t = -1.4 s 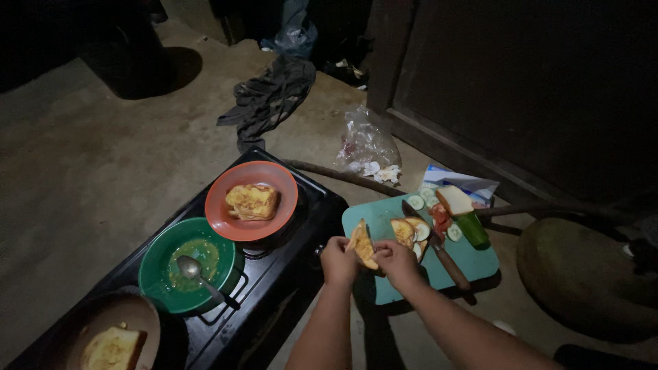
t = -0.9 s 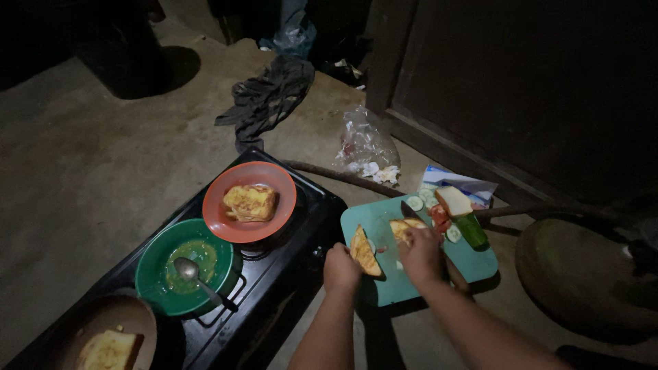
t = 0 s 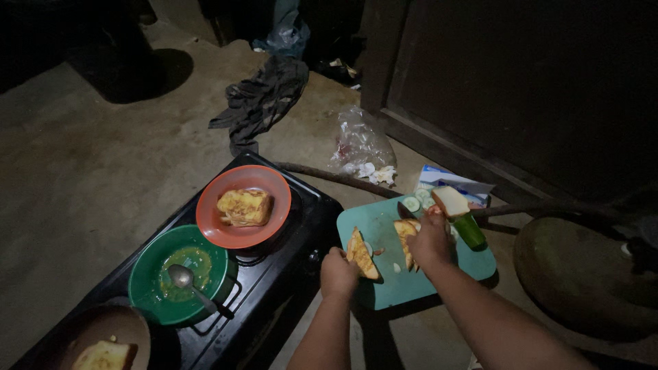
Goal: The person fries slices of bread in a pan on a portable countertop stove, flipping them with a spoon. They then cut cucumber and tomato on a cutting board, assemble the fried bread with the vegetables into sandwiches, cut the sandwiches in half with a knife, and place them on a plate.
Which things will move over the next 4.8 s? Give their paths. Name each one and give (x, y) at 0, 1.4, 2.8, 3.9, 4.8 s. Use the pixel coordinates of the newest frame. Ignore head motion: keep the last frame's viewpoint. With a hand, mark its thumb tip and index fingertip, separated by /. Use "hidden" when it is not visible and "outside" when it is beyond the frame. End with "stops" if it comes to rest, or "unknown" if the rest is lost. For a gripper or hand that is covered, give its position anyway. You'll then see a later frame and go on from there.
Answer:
triangular fried sandwich half: (361, 255) (378, 221) (361, 243) (217, 146) (237, 192)
triangular fried sandwich half: (406, 239) (402, 221) (382, 212) (241, 135) (237, 181)
left hand: (351, 263)/(344, 256) (373, 230)/(384, 221) (374, 258)/(384, 240) (228, 155)/(223, 144) (239, 202)/(229, 189)
right hand: (408, 239)/(419, 221) (407, 213)/(397, 213) (395, 206)/(380, 203) (246, 160)/(240, 135) (258, 199)/(248, 170)

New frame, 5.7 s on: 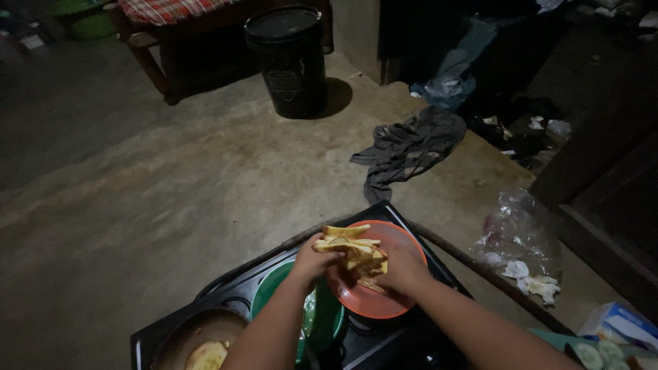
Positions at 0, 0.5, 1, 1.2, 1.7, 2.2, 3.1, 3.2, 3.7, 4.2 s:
triangular fried sandwich half: (345, 248) (342, 242) (363, 239) (378, 237) (448, 248) (483, 308) (485, 341) (488, 340) (455, 278) (396, 218)
triangular fried sandwich half: (345, 231) (341, 225) (362, 219) (380, 218) (451, 226) (478, 284) (482, 315) (483, 313) (452, 254) (394, 196)
square fried sandwich: (370, 272) (381, 267) (413, 248) (433, 248) (508, 265) (556, 359) outside outside outside outside
left hand: (341, 255)/(336, 238) (338, 249)/(332, 234) (358, 244)/(353, 225) (374, 244)/(373, 223) (435, 252)/(430, 228) (469, 309)/(461, 283) (471, 336)/(463, 312) (473, 335)/(465, 311) (445, 272)/(436, 244) (387, 225)/(383, 204)
right hand: (376, 283)/(383, 261) (383, 263)/(387, 253) (419, 249)/(425, 246) (435, 248)/(442, 245) (504, 261)/(513, 256) (544, 342)/(556, 332) outside (549, 357)/(559, 348) (472, 294)/(471, 260) (411, 236)/(417, 183)

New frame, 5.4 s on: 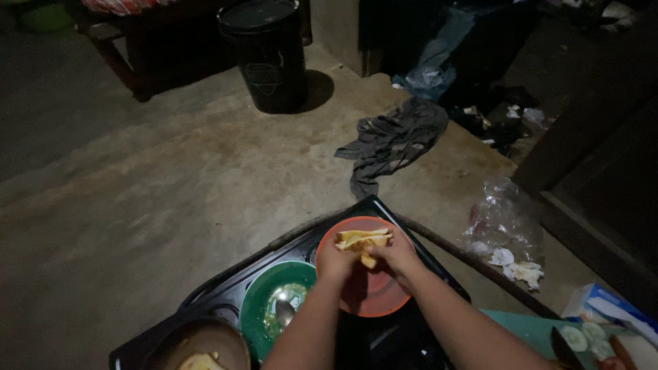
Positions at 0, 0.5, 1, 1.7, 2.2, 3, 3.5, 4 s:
square fried sandwich: outside outside outside outside outside outside outside (523, 369)
wooden-handled kitchen knife: (565, 351) (565, 351) (565, 351) (565, 351) (565, 351) (565, 351) (565, 351) (534, 344)
left hand: (359, 253)/(342, 235) (352, 254)/(330, 245) (352, 244)/(327, 243) (373, 248)/(352, 237) (419, 239)/(390, 240) outside/(579, 297) (540, 330)/(502, 314) outside/(483, 348)
right hand: (369, 249)/(375, 230) (373, 254)/(389, 227) (368, 243)/(381, 230) (379, 251)/(394, 235) (465, 273)/(486, 255) outside (571, 369)/(586, 363) outside

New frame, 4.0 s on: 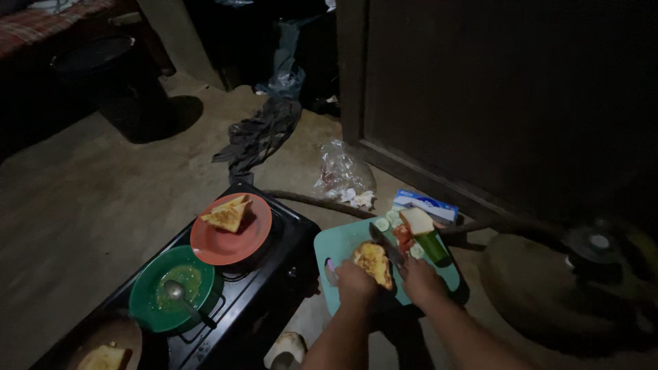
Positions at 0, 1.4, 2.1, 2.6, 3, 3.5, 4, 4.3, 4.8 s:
wooden-handled kitchen knife: (391, 250) (389, 248) (389, 252) (383, 259) (380, 263) (382, 267) stops
left hand: (373, 274)/(355, 265) (378, 280)/(365, 265) (375, 284)/(371, 272) (369, 284)/(366, 273) (370, 290)/(365, 272) (369, 289)/(367, 276) (369, 287)/(365, 270) stops
right hand: (405, 277)/(410, 269) (377, 266)/(384, 248) (397, 284)/(406, 264) (392, 286)/(401, 275) (389, 289)/(399, 281) (390, 295)/(399, 289) (387, 290)/(395, 285) (388, 292)/(396, 286) (391, 295)/(400, 294)

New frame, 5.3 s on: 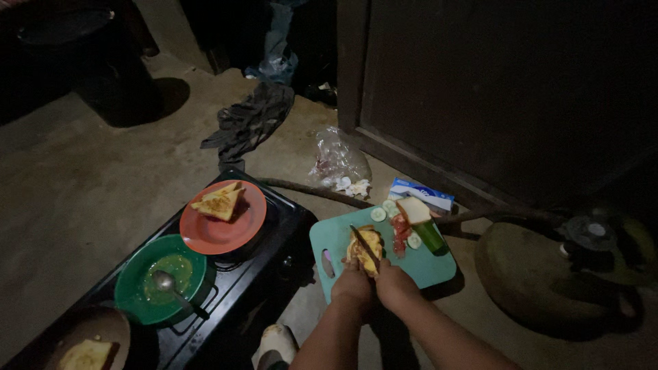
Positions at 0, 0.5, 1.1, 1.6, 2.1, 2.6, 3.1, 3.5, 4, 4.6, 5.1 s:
wooden-handled kitchen knife: (370, 253) (370, 253) (370, 254) (371, 248) (371, 249) (374, 253) (378, 258) (373, 252) (374, 255) (374, 258) (379, 267)
left hand: (362, 276)/(358, 258) (366, 279)/(357, 261) (370, 269)/(360, 265) (365, 257)/(354, 253) (358, 273)/(360, 256) (358, 276)/(361, 258) (358, 277)/(362, 255) (359, 275)/(361, 256) (362, 279)/(361, 257) stops
right hand: (382, 275)/(388, 272) (381, 273)/(384, 272) (381, 278)/(386, 276) (378, 278)/(384, 275) (377, 271)/(384, 269) (379, 278)/(388, 273) (385, 284)/(393, 282) (376, 274)/(384, 270) (382, 279)/(388, 278) (383, 287)/(389, 285) (387, 298)/(392, 299)

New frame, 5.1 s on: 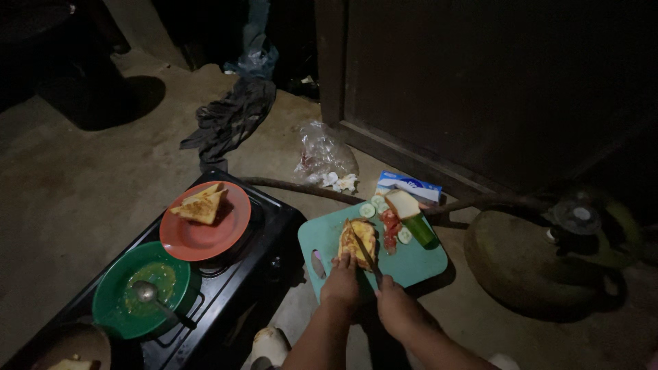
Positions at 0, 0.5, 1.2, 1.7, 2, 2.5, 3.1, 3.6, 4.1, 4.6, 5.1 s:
wooden-handled kitchen knife: (370, 261) (365, 252) (364, 251) (364, 254) (364, 254) (366, 256) (378, 272) (393, 242) (389, 239) (382, 227) (382, 227)
left hand: (352, 277)/(353, 252) (355, 278)/(351, 253) (359, 281)/(352, 254) (362, 283)/(351, 257) (362, 279)/(351, 253) (355, 278)/(351, 253) (347, 273)/(353, 251) (349, 273)/(356, 256) (351, 268)/(354, 262) (342, 262)/(338, 256) (358, 263)/(346, 257)
right hand: (379, 292)/(385, 293) (374, 281)/(380, 281) (369, 276)/(377, 275) (373, 282)/(380, 280) (371, 278)/(378, 274) (377, 283)/(383, 283) (393, 304)/(400, 305) (410, 268)/(411, 262) (400, 267)/(407, 253) (369, 246)/(378, 236) (365, 242)/(370, 244)

